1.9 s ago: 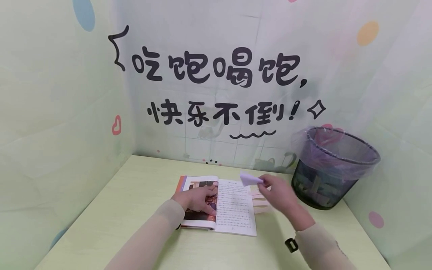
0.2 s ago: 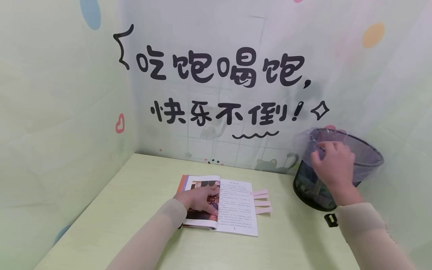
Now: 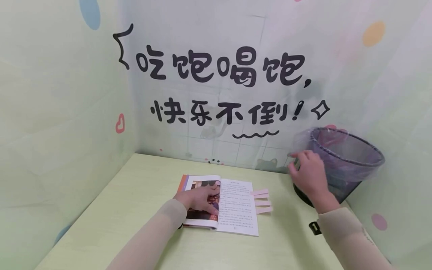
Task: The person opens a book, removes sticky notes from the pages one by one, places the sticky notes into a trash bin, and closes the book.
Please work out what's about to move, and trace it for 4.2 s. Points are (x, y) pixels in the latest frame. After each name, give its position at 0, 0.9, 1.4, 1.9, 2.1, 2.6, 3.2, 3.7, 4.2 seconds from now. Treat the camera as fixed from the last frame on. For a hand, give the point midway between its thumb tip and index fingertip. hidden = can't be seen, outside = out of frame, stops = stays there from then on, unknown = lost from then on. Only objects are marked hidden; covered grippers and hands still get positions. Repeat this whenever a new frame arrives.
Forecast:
pink sticky tab: (261, 192) (259, 193) (260, 193) (264, 190) (268, 185) (306, 150) hidden hidden hidden
right hand: (286, 160) (259, 192) (260, 195) (265, 194) (270, 190) (306, 155) (352, 147) (319, 150) (270, 178)

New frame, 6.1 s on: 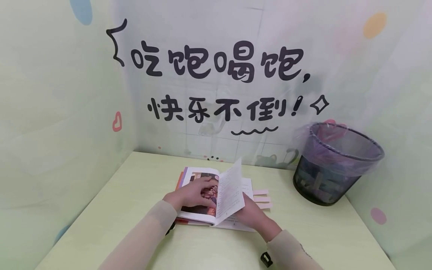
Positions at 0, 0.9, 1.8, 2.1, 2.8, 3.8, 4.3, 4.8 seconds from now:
left hand: (211, 193) (179, 179) (209, 198) stops

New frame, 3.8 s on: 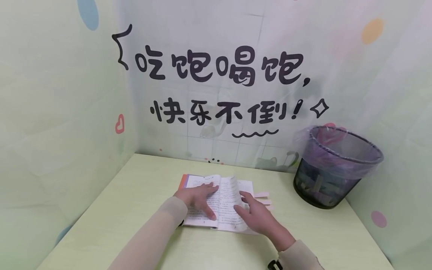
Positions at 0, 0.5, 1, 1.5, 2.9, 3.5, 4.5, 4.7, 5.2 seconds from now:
left hand: (212, 201) (212, 201) (210, 200) (193, 200) (211, 199) (211, 200) unknown

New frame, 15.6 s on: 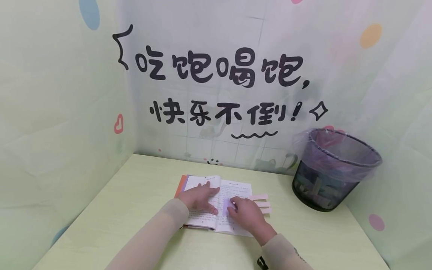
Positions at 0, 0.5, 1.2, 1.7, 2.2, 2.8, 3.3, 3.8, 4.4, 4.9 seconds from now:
pink sticky tab: (260, 197) (260, 197) (260, 197) (260, 197) (260, 197) (260, 197) (260, 197) (258, 198) (261, 195) (283, 163)
purple square sticky note: (229, 206) (227, 207) (263, 172) (332, 142) hidden hidden hidden hidden hidden hidden
right hand: (224, 204) (223, 209) (265, 174) (334, 146) (331, 146) (270, 174) (257, 194) (258, 199) (264, 197) (281, 166)

